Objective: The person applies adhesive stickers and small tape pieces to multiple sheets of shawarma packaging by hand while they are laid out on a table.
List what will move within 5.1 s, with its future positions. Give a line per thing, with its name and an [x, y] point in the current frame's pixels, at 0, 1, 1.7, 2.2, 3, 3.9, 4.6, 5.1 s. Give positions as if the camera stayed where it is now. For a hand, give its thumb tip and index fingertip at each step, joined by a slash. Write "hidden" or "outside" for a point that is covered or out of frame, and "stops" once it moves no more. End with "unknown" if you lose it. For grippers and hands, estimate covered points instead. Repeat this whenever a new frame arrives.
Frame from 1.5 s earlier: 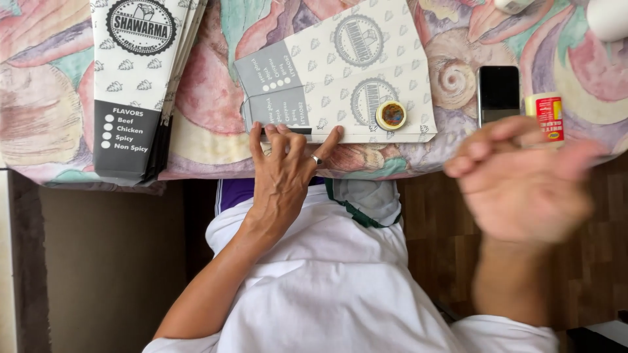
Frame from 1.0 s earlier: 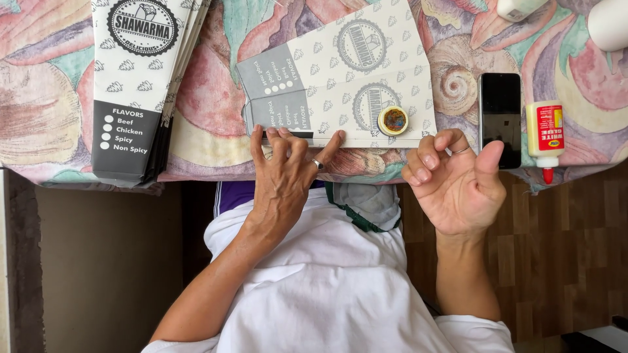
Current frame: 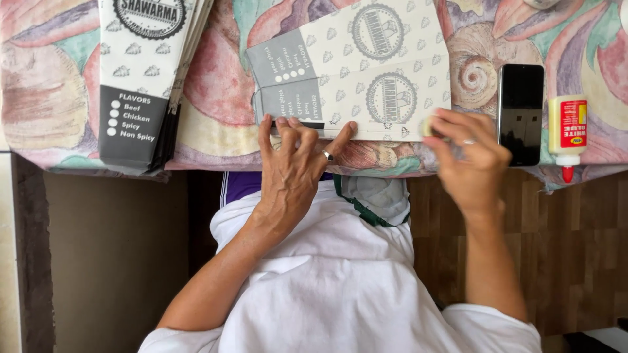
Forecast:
small round yellow jar: [431, 127] [361, 130] [339, 128] [309, 121] [258, 111] hidden [214, 107] [214, 107]
left hand: [303, 152]/[353, 124] [315, 158]/[343, 125] [321, 163]/[318, 114] [337, 157]/[321, 115] [272, 118]/[267, 105] [313, 129]/[313, 120] [282, 127]/[272, 133] [283, 125]/[261, 139]
right hand: [421, 132]/[431, 122] [354, 139]/[361, 123] [326, 142]/[347, 109] [342, 143]/[349, 124] [351, 144]/[353, 127] [351, 142]/[352, 126] [352, 142]/[351, 131] [351, 125]/[353, 128]

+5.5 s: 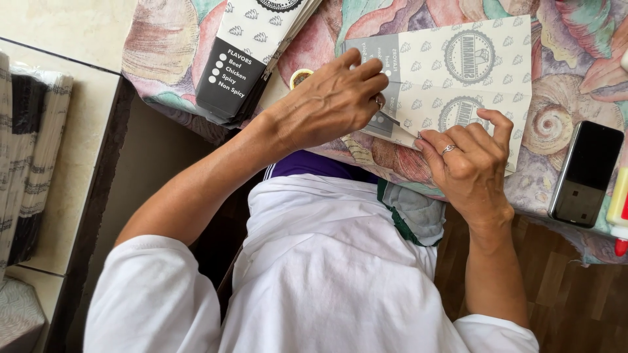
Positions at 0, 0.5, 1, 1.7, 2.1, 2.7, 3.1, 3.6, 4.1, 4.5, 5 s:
white and black shawarma wrapper sheet: [440, 88] [435, 80] [538, 48] [441, 83] [440, 86] [435, 102] [440, 103] [446, 104] [450, 98] stops
left hand: [373, 96]/[354, 109] [391, 151]/[390, 130] [394, 152]/[386, 124] [407, 152]/[394, 105] [405, 150]/[396, 105] [401, 151]/[395, 111] [377, 104]/[378, 102] [372, 91]/[361, 103] [370, 89]/[374, 96] [376, 91]/[375, 95] [380, 89]/[382, 93]
right hand: [418, 130]/[427, 139] [425, 130]/[429, 134] [517, 96]/[500, 110] [440, 53]/[450, 58] [452, 17]/[453, 15] [412, 116]/[417, 120] [409, 117]/[415, 120] [426, 122]/[428, 123] [475, 137]/[479, 135] [482, 138]/[481, 137] [489, 135]/[485, 138]

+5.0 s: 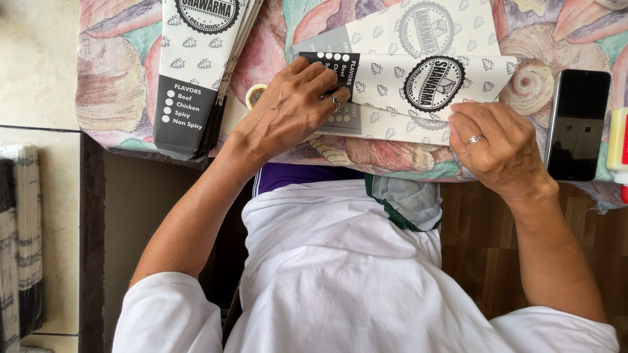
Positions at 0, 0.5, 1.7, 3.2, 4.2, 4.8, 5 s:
small round yellow jar: [258, 97] [258, 97] [258, 97] [373, 75] [293, 51] [482, 54] [493, 57]
white and black shawarma wrapper sheet: [407, 83] [408, 85] [403, 87] [392, 91] [406, 81] [399, 87] [396, 83]
left hand: [334, 89]/[338, 93] [341, 95]/[334, 104] [351, 105]/[362, 99] [378, 169]/[393, 100] [377, 169]/[385, 109] [382, 171]/[397, 101] [382, 169]/[398, 100]
right hand: [459, 112]/[455, 116] [464, 124]/[465, 122] [479, 122]/[448, 125] [361, 83]/[355, 74] [289, 64]/[278, 47] [473, 63]/[481, 50] [481, 70]/[489, 54]

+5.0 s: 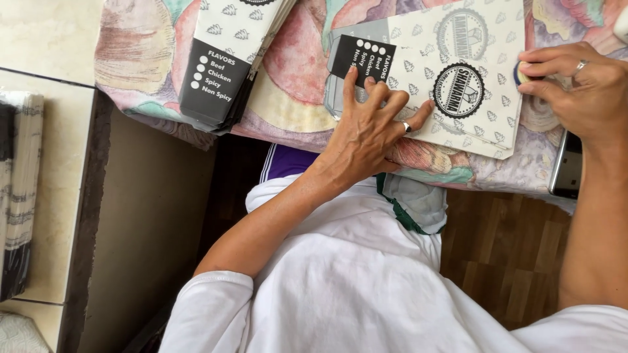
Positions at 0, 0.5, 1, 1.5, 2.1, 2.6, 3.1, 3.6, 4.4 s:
small round yellow jar: [524, 74] [336, 44] [516, 75] [499, 142] [545, 126] [556, 124] [556, 124] [556, 124] [397, 54]
left hand: [402, 169]/[433, 102] [398, 163]/[416, 116] [401, 171]/[433, 103] [400, 174]/[438, 105] [400, 175]/[438, 105] [409, 174]/[440, 105] [406, 173]/[438, 105] [412, 170]/[447, 109] [395, 157]/[442, 118]
right hand: [510, 85]/[522, 70] [332, 55]/[331, 42] [501, 85]/[512, 70] [489, 151]/[498, 142] [539, 125]/[546, 116] [499, 139]/[500, 139] [500, 139]/[500, 142] [498, 139]/[499, 141] [392, 72]/[386, 53]

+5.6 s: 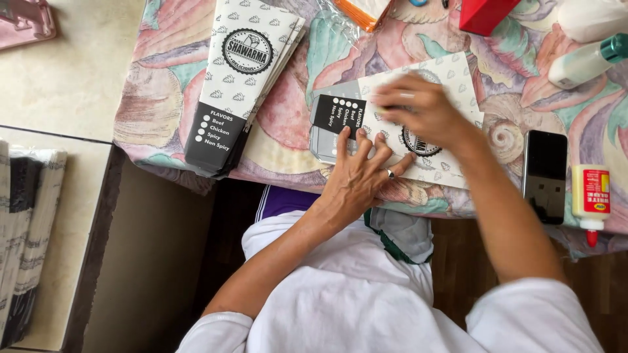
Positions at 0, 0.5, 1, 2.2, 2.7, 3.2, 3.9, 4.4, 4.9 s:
small round yellow jar: [384, 103] [390, 103] [418, 103] [498, 122] [501, 124] [499, 121] [504, 125] stops
white and black shawarma wrapper sheet: [400, 131] [399, 126] [403, 128] [408, 129] [386, 64] [231, 74] [236, 76] [235, 89] [235, 89]
white and black shawarma wrapper sheet: [422, 75] [422, 75] [422, 75] [422, 75] [422, 75] [422, 75] [422, 75] [422, 75] [408, 122]
left hand: [378, 200]/[413, 155] [380, 189]/[414, 151] [386, 198]/[415, 153] [387, 148]/[424, 149] [325, 75]/[345, 55] [267, 118]/[217, 95] [259, 130]/[222, 69] [338, 169]/[337, 129] [374, 166]/[366, 159]
right hand: [384, 115]/[378, 104] [392, 116]/[386, 104] [414, 112]/[412, 101] [494, 125]/[497, 110] [495, 121]/[497, 111] [493, 120]/[497, 109] [481, 141]/[490, 131] [453, 187]/[474, 162] [424, 174]/[430, 170]

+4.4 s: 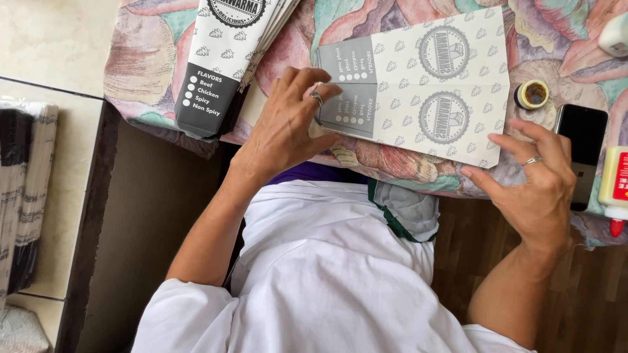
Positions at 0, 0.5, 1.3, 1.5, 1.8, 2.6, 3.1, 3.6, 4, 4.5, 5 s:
left hand: [339, 137]/[339, 92] [378, 135]/[370, 127] [378, 136]/[372, 127] [377, 136]/[372, 128] [377, 135]/[372, 127] [375, 128]/[372, 127] [377, 128]/[367, 127] [366, 121]/[365, 127] [371, 124]/[369, 125] [334, 121]/[330, 120] [335, 121]/[328, 118]
right hand: [465, 164]/[493, 137] [433, 148]/[440, 143] [436, 148]/[441, 142] [437, 147]/[440, 143] [433, 148]/[440, 144] [435, 146]/[439, 141] [435, 137]/[441, 140] [416, 140]/[429, 135] [377, 133]/[384, 133] stops

